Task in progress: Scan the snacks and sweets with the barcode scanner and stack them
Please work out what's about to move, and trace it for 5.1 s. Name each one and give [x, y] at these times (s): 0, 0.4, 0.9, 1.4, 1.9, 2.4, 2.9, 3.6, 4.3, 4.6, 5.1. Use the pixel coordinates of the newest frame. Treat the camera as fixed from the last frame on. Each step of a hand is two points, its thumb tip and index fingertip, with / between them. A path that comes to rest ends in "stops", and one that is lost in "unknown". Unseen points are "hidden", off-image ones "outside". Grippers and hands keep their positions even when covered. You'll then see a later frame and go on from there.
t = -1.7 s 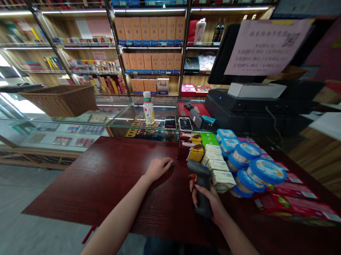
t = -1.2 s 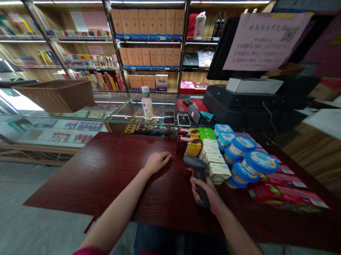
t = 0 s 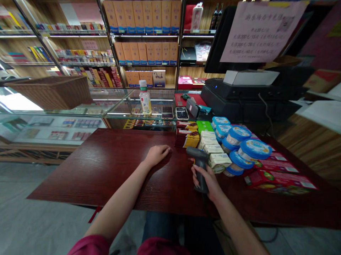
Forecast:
dark gray barcode scanner: [200, 166] [197, 169] [203, 166] [203, 169] [186, 164] [190, 164] [191, 168] [195, 166] [198, 165] [194, 166] [194, 167]
maroon and yellow snack packet: [188, 133] [188, 133] [188, 133] [177, 135] [170, 143] [165, 144] [145, 139] [155, 132] stops
maroon and yellow snack packet: hidden hidden hidden hidden [186, 136] [186, 136] [186, 136] [186, 136] [187, 137] [177, 145] [174, 146]
left hand: [169, 149]/[170, 151] [169, 149]/[170, 151] [178, 142]/[180, 128] [166, 138]/[168, 134] [163, 143]/[164, 143] [156, 144]/[158, 142] [149, 146]/[150, 141] [161, 142]/[163, 135] [173, 140]/[177, 136] [170, 144]/[170, 142] [168, 143]/[168, 141]
right hand: [192, 164]/[191, 160] [191, 169]/[188, 165] [195, 168]/[193, 161] [196, 173]/[193, 164] [178, 169]/[180, 166] [181, 168]/[182, 164] [183, 171]/[183, 167] [187, 167]/[186, 163] [191, 167]/[190, 162] [186, 172]/[186, 168] [186, 171]/[185, 169]

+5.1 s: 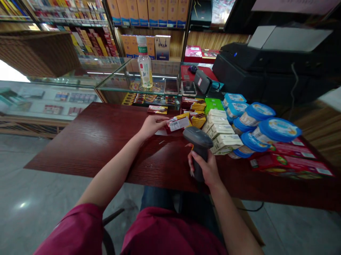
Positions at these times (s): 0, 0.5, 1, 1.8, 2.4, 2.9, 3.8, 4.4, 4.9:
dark gray barcode scanner: [199, 147] [199, 148] [200, 148] [204, 154] [194, 150] [205, 157] [205, 156] [202, 157] [199, 159]
maroon and yellow snack packet: [178, 123] [158, 108] [158, 108] [158, 109] [158, 109] hidden hidden hidden hidden
maroon and yellow snack packet: hidden [194, 114] [194, 114] [187, 115] [178, 127] [159, 108] stops
maroon and yellow snack packet: hidden hidden hidden hidden hidden [193, 116] [193, 116] [183, 127] [183, 131]
left hand: [171, 121]/[171, 120] [151, 113]/[155, 109] [154, 116]/[157, 110] [173, 118]/[175, 114] [169, 126]/[170, 124] [152, 111]/[156, 108] [177, 120]/[183, 110] [175, 126]/[176, 124] [175, 128]/[175, 126]
right hand: [190, 151]/[189, 148] [191, 150]/[188, 146] [191, 149]/[189, 145] [194, 162]/[195, 159] [185, 158]/[186, 156] [200, 159]/[198, 160] [203, 157]/[196, 152] [199, 173]/[194, 164] [199, 172]/[193, 163]

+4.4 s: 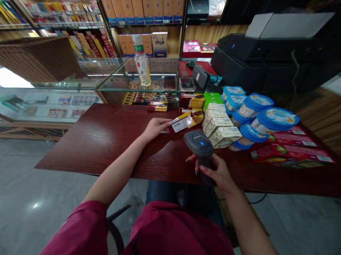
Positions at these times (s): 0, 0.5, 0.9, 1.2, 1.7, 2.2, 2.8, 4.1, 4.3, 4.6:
maroon and yellow snack packet: [182, 123] [182, 126] [158, 103] [158, 102] [159, 103] [159, 103] [159, 103] hidden hidden hidden
maroon and yellow snack packet: hidden hidden [191, 112] [191, 112] [191, 112] [190, 113] [183, 121] [158, 102] stops
left hand: [175, 122]/[175, 120] [175, 123]/[175, 122] [149, 107]/[152, 103] [149, 110]/[155, 106] [159, 112]/[163, 103] [177, 116]/[180, 112] [176, 120]/[175, 118] [174, 118]/[178, 106] [184, 121]/[189, 114] [177, 117]/[177, 115]
right hand: [198, 165]/[194, 157] [198, 164]/[193, 157] [198, 163]/[194, 154] [198, 163]/[195, 156] [200, 160]/[196, 152] [201, 158]/[197, 152] [199, 164]/[197, 160] [202, 157]/[198, 152] [203, 155]/[200, 150] [201, 162]/[199, 155]

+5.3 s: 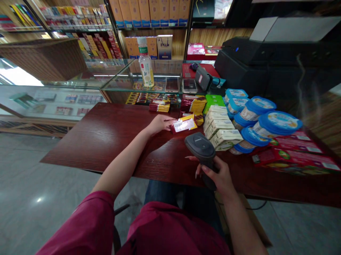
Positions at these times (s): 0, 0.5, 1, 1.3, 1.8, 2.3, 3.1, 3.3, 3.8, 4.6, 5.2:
maroon and yellow snack packet: [184, 124] [161, 102] [160, 101] [160, 101] [160, 101] [160, 101] hidden hidden hidden hidden hidden
maroon and yellow snack packet: hidden [192, 116] [192, 116] [192, 116] [188, 117] [188, 123] [161, 99] [161, 99] [160, 99] [160, 99] hidden
maroon and yellow snack packet: hidden hidden hidden hidden hidden hidden [191, 117] [191, 117] [192, 118] [188, 122] [164, 100]
left hand: [178, 122]/[178, 121] [154, 107]/[158, 105] [156, 113]/[161, 103] [176, 119]/[181, 109] [178, 118]/[180, 115] [180, 120]/[181, 118] [151, 107]/[156, 100] [153, 108]/[159, 102] [183, 124]/[187, 112] [181, 121]/[181, 119] [154, 107]/[160, 102]

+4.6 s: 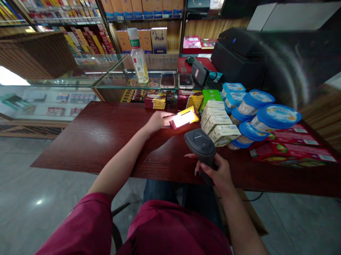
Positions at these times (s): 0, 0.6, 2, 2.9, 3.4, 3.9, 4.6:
dark gray barcode scanner: [202, 150] [202, 150] [194, 125] [188, 128] [189, 130] [194, 138] [186, 130]
maroon and yellow snack packet: [184, 118] [159, 97] [155, 96] hidden hidden hidden hidden
maroon and yellow snack packet: hidden [188, 115] [170, 109] [163, 97] [156, 94] stops
maroon and yellow snack packet: hidden hidden hidden hidden hidden [183, 117] [168, 111]
left hand: [178, 117]/[177, 116] [149, 104]/[155, 99] [161, 110]/[164, 108] [154, 102]/[156, 98] [147, 100]/[153, 94] [182, 122]/[186, 113] [163, 115]/[165, 114]
right hand: [197, 162]/[196, 156] [197, 162]/[195, 158] [190, 130]/[190, 125] [186, 135]/[184, 131] [187, 134]/[185, 132] [191, 153]/[193, 137] [184, 140]/[184, 136]

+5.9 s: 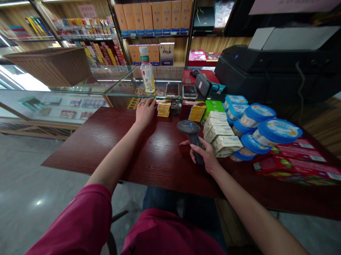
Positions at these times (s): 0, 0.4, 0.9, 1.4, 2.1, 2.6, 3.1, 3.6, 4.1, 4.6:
dark gray barcode scanner: [192, 136] [197, 132] [189, 139] [185, 143] [191, 139] [194, 136] [196, 136] [190, 139] [186, 142] [193, 138]
maroon and yellow snack packet: [194, 103] [194, 103] [174, 114] [167, 118] [157, 121] [159, 121] [155, 120] hidden hidden hidden
maroon and yellow snack packet: hidden hidden [193, 106] [193, 106] [193, 106] [193, 106] [193, 105] [171, 120] [168, 120] [159, 120]
left hand: [155, 107]/[157, 99] [186, 109]/[193, 101] [166, 116]/[166, 115] [161, 119]/[162, 117] [148, 125]/[156, 120] [155, 122]/[159, 118] [184, 111]/[190, 106] [166, 121]/[166, 120] [162, 122]/[162, 119] [150, 122]/[156, 119]
right hand: [189, 143]/[189, 142] [190, 142]/[193, 137] [186, 154]/[185, 144] [183, 154]/[183, 148] [188, 148]/[187, 145] [191, 146]/[190, 144] [193, 145]/[191, 143] [188, 151]/[186, 148] [185, 154]/[184, 148] [190, 147]/[189, 146]

